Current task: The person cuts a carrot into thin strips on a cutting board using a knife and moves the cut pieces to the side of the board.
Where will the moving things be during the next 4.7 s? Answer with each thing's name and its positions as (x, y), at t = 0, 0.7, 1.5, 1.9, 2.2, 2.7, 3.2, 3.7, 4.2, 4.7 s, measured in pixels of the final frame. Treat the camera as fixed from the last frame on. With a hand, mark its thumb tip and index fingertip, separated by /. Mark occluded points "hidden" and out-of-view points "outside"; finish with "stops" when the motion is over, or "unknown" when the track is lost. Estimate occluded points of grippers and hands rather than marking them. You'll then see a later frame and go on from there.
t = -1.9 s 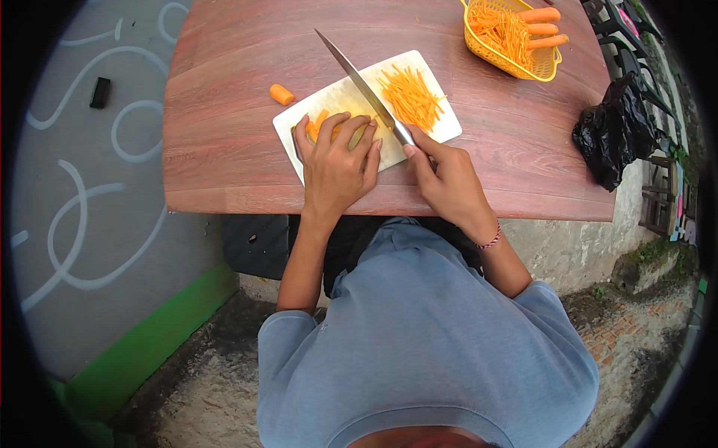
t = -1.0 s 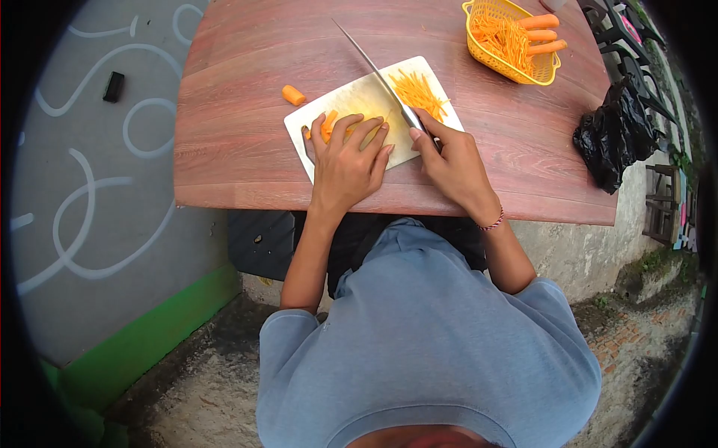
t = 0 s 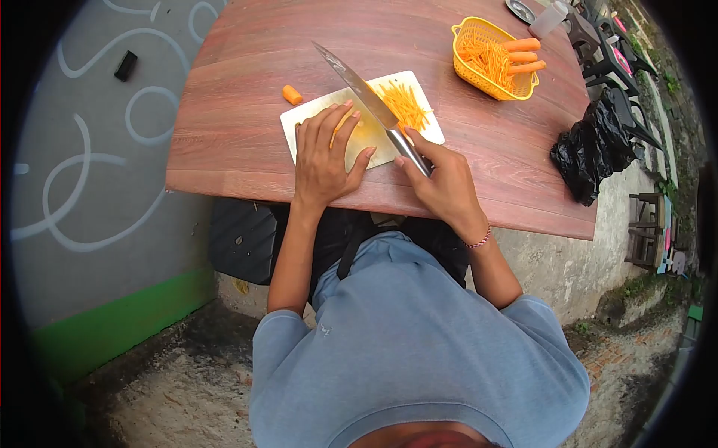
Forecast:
large kitchen knife: (378, 110) (390, 130) (376, 122) (391, 117) (391, 109) (370, 116) (369, 114) (368, 119) (363, 103) (366, 113)
flat carrot slice: hidden hidden (322, 126) (340, 122) (358, 120) stops
left hand: (368, 146)/(358, 115) (412, 153)/(395, 115) (321, 131)/(318, 126) (331, 123)/(339, 116) (354, 116)/(357, 109) (361, 135)/(354, 124) stops
right hand: (401, 161)/(405, 133) (420, 184)/(418, 146) (407, 174)/(402, 146) (412, 155)/(407, 137) (417, 151)/(412, 130) (400, 163)/(397, 143) (392, 157)/(390, 139) (388, 169)/(389, 150) (382, 140)/(381, 124) (386, 161)/(387, 141)

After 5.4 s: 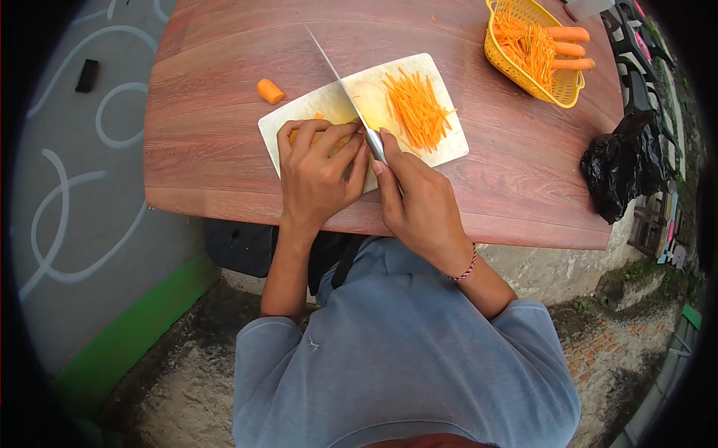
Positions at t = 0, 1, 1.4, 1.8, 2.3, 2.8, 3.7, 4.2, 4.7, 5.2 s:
large kitchen knife: (360, 114) (369, 139) (367, 120) (366, 124) (367, 131) (377, 118) (366, 128) (366, 129) (379, 112) (367, 124)
left hand: (362, 148)/(359, 135) (360, 147)/(358, 137) (359, 146)/(361, 133) (357, 147)/(361, 135) (358, 147)/(361, 139) (361, 147)/(359, 136) (354, 145)/(357, 135) (358, 144)/(354, 139) (355, 144)/(356, 136) (335, 141)/(334, 125)
right hand: (378, 169)/(384, 134) (388, 205)/(394, 164) (391, 178)/(395, 145) (394, 190)/(396, 155) (396, 198)/(397, 161) (400, 170)/(399, 145) (398, 188)/(396, 155) (401, 185)/(398, 154) (408, 162)/(402, 137) (400, 176)/(393, 149)

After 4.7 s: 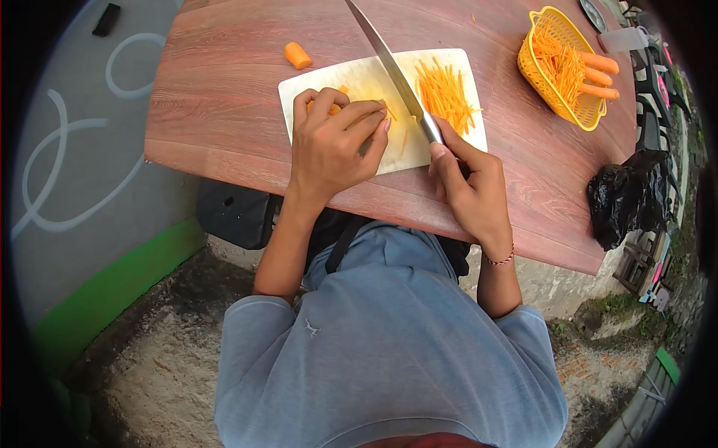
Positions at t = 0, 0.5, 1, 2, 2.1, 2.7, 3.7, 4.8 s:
large kitchen knife: (408, 96) (394, 105) (410, 102) (398, 104) (396, 104) (401, 106) (423, 112) (393, 96)
flat carrot slice: hidden (336, 135) (347, 120) (360, 109) (358, 109) (363, 98) (388, 113) (390, 112)
left hand: (379, 123)/(381, 115) (360, 116)/(363, 99) (349, 129)/(347, 112) (356, 96)/(350, 87) (354, 97)/(347, 87) (359, 105)/(364, 89) (385, 122)/(384, 106) (384, 129)/(387, 118)
right hand: (429, 150)/(426, 126) (419, 163)/(415, 136) (434, 168)/(434, 136) (425, 171)/(422, 140) (425, 170)/(420, 141) (429, 171)/(422, 137) (444, 176)/(440, 143) (413, 164)/(418, 126)

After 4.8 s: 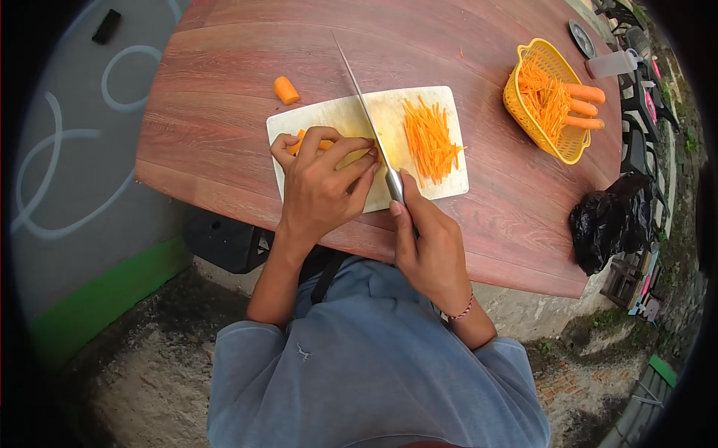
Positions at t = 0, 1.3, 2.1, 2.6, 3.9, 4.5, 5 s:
large kitchen knife: (377, 139) (369, 122) (393, 136) (392, 141) (392, 136) (390, 133) (386, 133)
right hand: (394, 206)/(401, 169) (382, 179)/(391, 147) (411, 196)/(408, 167) (414, 197)/(407, 166) (415, 195)/(405, 164) (414, 194)/(405, 162) (409, 205)/(408, 170)

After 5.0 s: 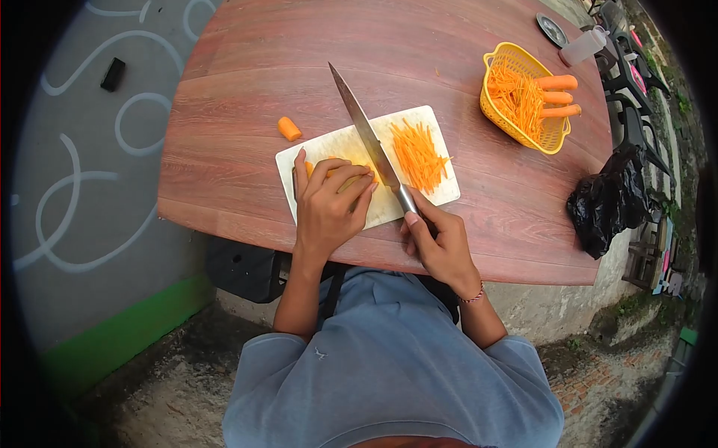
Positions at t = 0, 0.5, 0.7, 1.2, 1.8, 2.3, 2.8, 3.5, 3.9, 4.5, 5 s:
large kitchen knife: (379, 158) (383, 161) (387, 164) (389, 162) (386, 161) (382, 165) (384, 180) (391, 174) (387, 178) (379, 177) (385, 154)
right hand: (408, 218)/(403, 187) (407, 211)/(400, 183) (407, 211)/(401, 183) (409, 209)/(402, 182) (404, 210)/(401, 183) (405, 218)/(403, 190) (406, 234)/(406, 205) (411, 226)/(407, 196) (412, 230)/(409, 205) (400, 237)/(403, 205) (404, 204)/(406, 181)

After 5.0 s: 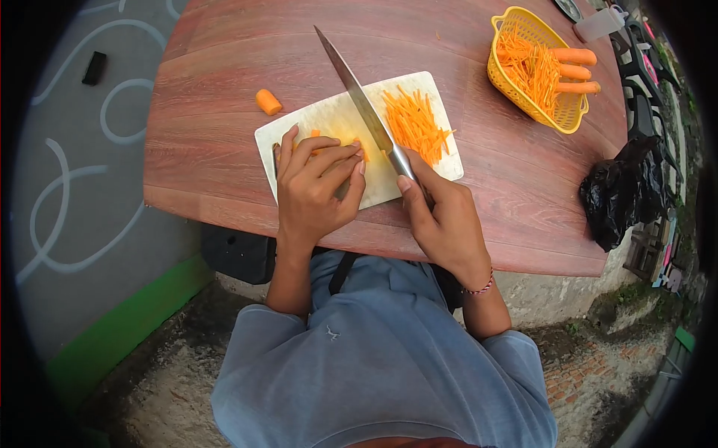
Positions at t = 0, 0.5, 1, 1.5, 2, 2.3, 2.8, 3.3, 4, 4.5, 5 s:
large kitchen knife: (377, 128) (370, 148) (362, 153) (381, 137) (368, 151) (366, 152) (353, 129) (371, 147) (367, 154) (364, 153) (354, 133)
right hand: (398, 186)/(402, 159) (394, 211)/(395, 176) (382, 218)/(390, 178) (407, 197)/(408, 164) (392, 212)/(394, 176) (392, 218)/(394, 180) (377, 182)/(380, 151) (399, 209)/(399, 172) (393, 216)/(395, 178) (388, 215)/(392, 177) (379, 183)/(381, 152)

